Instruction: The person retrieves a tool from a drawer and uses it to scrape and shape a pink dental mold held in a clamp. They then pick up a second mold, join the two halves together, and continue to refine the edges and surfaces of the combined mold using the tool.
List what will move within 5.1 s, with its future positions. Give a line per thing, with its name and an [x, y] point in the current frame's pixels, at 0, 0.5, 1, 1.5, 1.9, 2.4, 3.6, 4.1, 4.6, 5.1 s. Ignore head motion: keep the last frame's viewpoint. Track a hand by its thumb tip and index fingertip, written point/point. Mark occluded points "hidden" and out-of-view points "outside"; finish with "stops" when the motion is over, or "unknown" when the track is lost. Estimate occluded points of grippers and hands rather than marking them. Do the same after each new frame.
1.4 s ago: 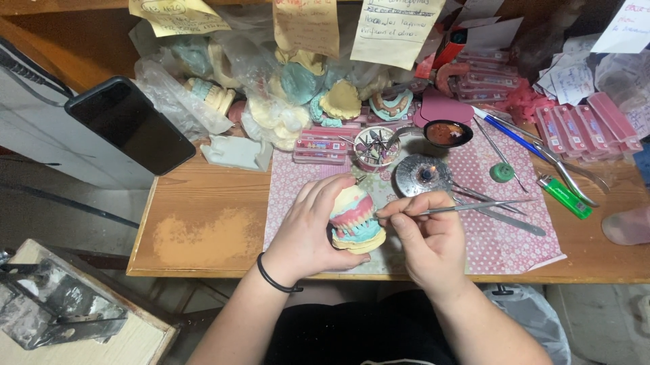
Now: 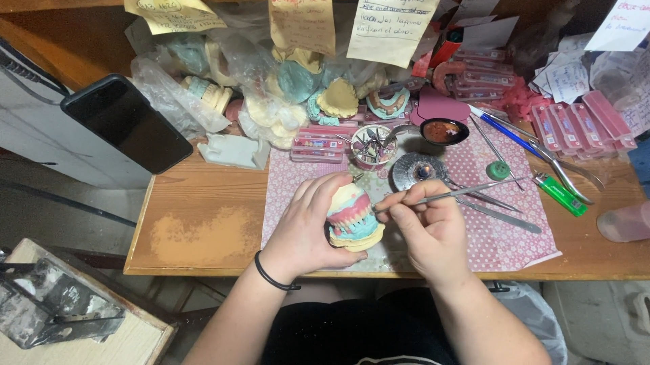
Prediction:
metal wax carving tool: [450, 194] [451, 213] [454, 200] [450, 226] [448, 230] [447, 231] [449, 216] [453, 198] stops
right hand: [393, 207]/[408, 204] [391, 213]/[406, 214] [393, 211]/[411, 207] [382, 218]/[400, 218] [377, 221]/[394, 223] [376, 221]/[392, 223] [386, 216]/[400, 220] [387, 209]/[403, 207] stops

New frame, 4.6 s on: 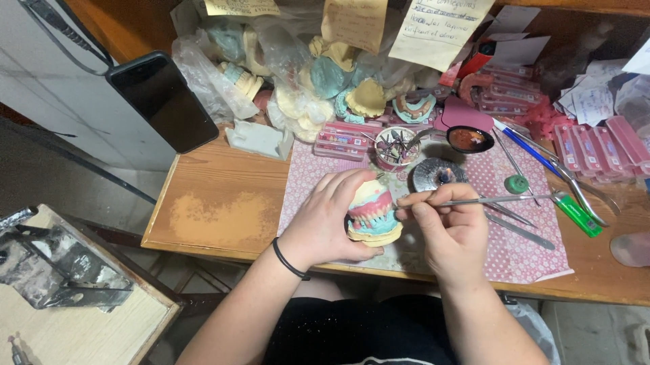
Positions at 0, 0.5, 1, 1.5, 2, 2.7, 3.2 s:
right hand: [414, 205]/[430, 204] [409, 206]/[427, 204] [411, 206]/[429, 204] [408, 206]/[426, 203] [413, 204]/[430, 202] [411, 207]/[429, 206] [425, 202]/[444, 200]

